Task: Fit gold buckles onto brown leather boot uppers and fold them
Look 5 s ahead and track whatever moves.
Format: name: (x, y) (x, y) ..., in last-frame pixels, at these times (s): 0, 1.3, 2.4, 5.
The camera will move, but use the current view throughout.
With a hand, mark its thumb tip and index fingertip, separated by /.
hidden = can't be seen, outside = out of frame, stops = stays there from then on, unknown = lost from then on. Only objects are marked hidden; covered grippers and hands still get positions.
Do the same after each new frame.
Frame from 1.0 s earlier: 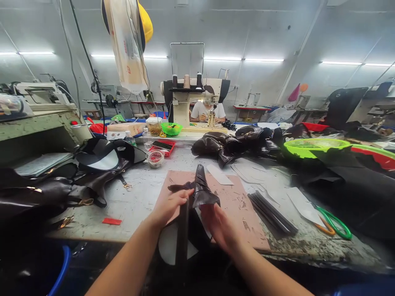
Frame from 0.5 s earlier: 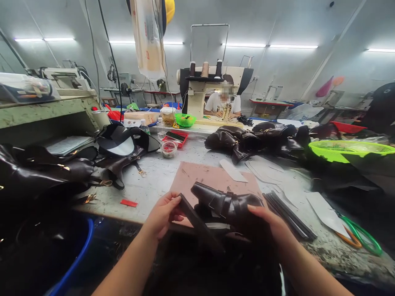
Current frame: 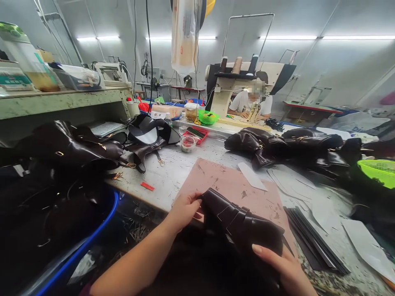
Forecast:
brown leather boot upper: (244, 230) (248, 229) (249, 227) outside
left hand: (206, 201)/(210, 197) (225, 203)/(223, 204) (258, 233)/(254, 220) outside
right hand: (253, 241)/(250, 234) (258, 245)/(248, 236) (262, 243)/(252, 233) outside

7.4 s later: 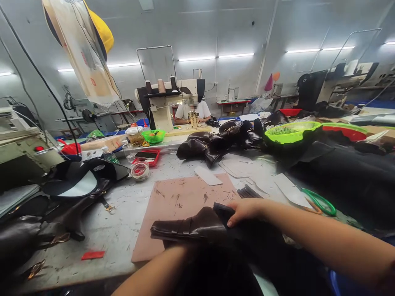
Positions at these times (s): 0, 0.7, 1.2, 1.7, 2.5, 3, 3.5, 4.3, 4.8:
brown leather boot upper: (207, 232) (198, 232) (190, 233) (190, 236) (188, 243) (187, 254) (183, 250) (183, 240) (182, 242)
right hand: (233, 228)/(223, 222) (208, 218)/(200, 210) (204, 224)/(196, 212) (244, 249)/(227, 238) (210, 275)/(218, 281) (211, 262)/(225, 267) (196, 250)/(212, 252) (199, 222)/(209, 227) (198, 226)/(208, 231)

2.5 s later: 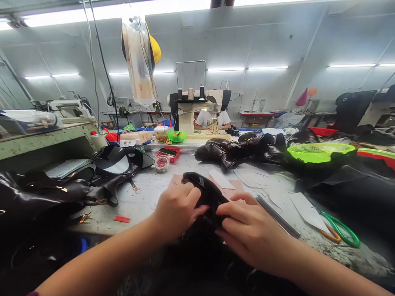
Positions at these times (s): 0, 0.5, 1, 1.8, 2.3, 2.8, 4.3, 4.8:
brown leather boot upper: (206, 210) (205, 213) (202, 211) (201, 208) (201, 208) (203, 207) (218, 228) (220, 233)
left hand: (205, 203)/(198, 201) (205, 204)/(202, 202) (204, 205)/(209, 205) (207, 202)/(206, 196) (206, 201)/(204, 198) (196, 210)/(198, 209) (197, 213)/(201, 218) (209, 214)/(208, 213)
right hand: (221, 227)/(225, 235) (222, 220)/(231, 228) (212, 211)/(223, 217) (215, 199)/(222, 204) (214, 201)/(221, 206) (211, 206)/(218, 210) (229, 214)/(240, 214) (222, 214)/(228, 215)

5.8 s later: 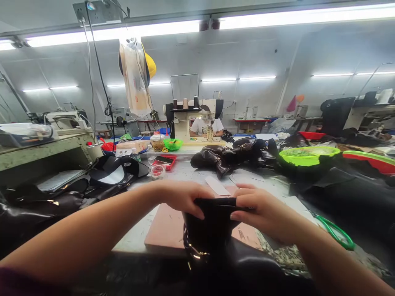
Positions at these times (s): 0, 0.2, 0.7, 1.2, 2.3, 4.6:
brown leather boot upper: (216, 238) (222, 235) (234, 233) (232, 232) (219, 226) (213, 222)
left hand: (203, 220)/(217, 218) (213, 216)/(223, 208) (216, 213)/(221, 212) (224, 217)/(229, 215) (232, 251)/(233, 253) (197, 246)/(199, 237)
right hand: (230, 213)/(240, 223) (233, 205)/(236, 215) (231, 208)/(228, 211) (230, 209)/(230, 218) (231, 232)/(236, 240) (236, 193)/(234, 193)

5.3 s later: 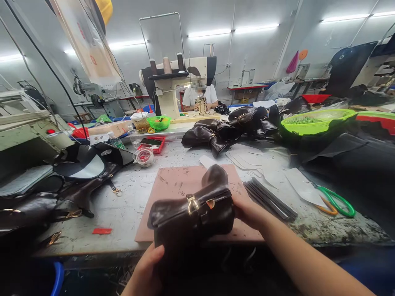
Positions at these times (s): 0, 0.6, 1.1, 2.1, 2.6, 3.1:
brown leather boot upper: (194, 218) (198, 232) (201, 233) (203, 188) (196, 198) (188, 182)
left hand: (171, 244)/(180, 233) (160, 251)/(185, 244) (159, 258)/(184, 244) (212, 222)/(216, 217) unknown
right hand: (221, 192)/(215, 186) (223, 238)/(213, 230) (229, 223)/(220, 223) (237, 222)/(228, 212) (213, 215)/(215, 217) (190, 193)/(188, 189)

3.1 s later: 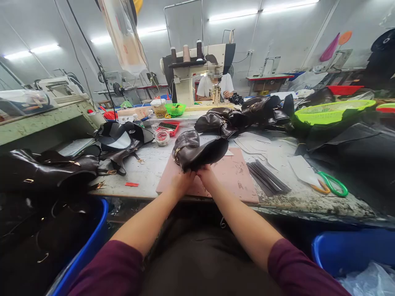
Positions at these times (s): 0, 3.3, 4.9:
brown leather boot upper: (196, 153) (198, 158) (215, 171)
right hand: (197, 161)/(196, 159) (206, 176)/(211, 178) (224, 158)/(224, 152)

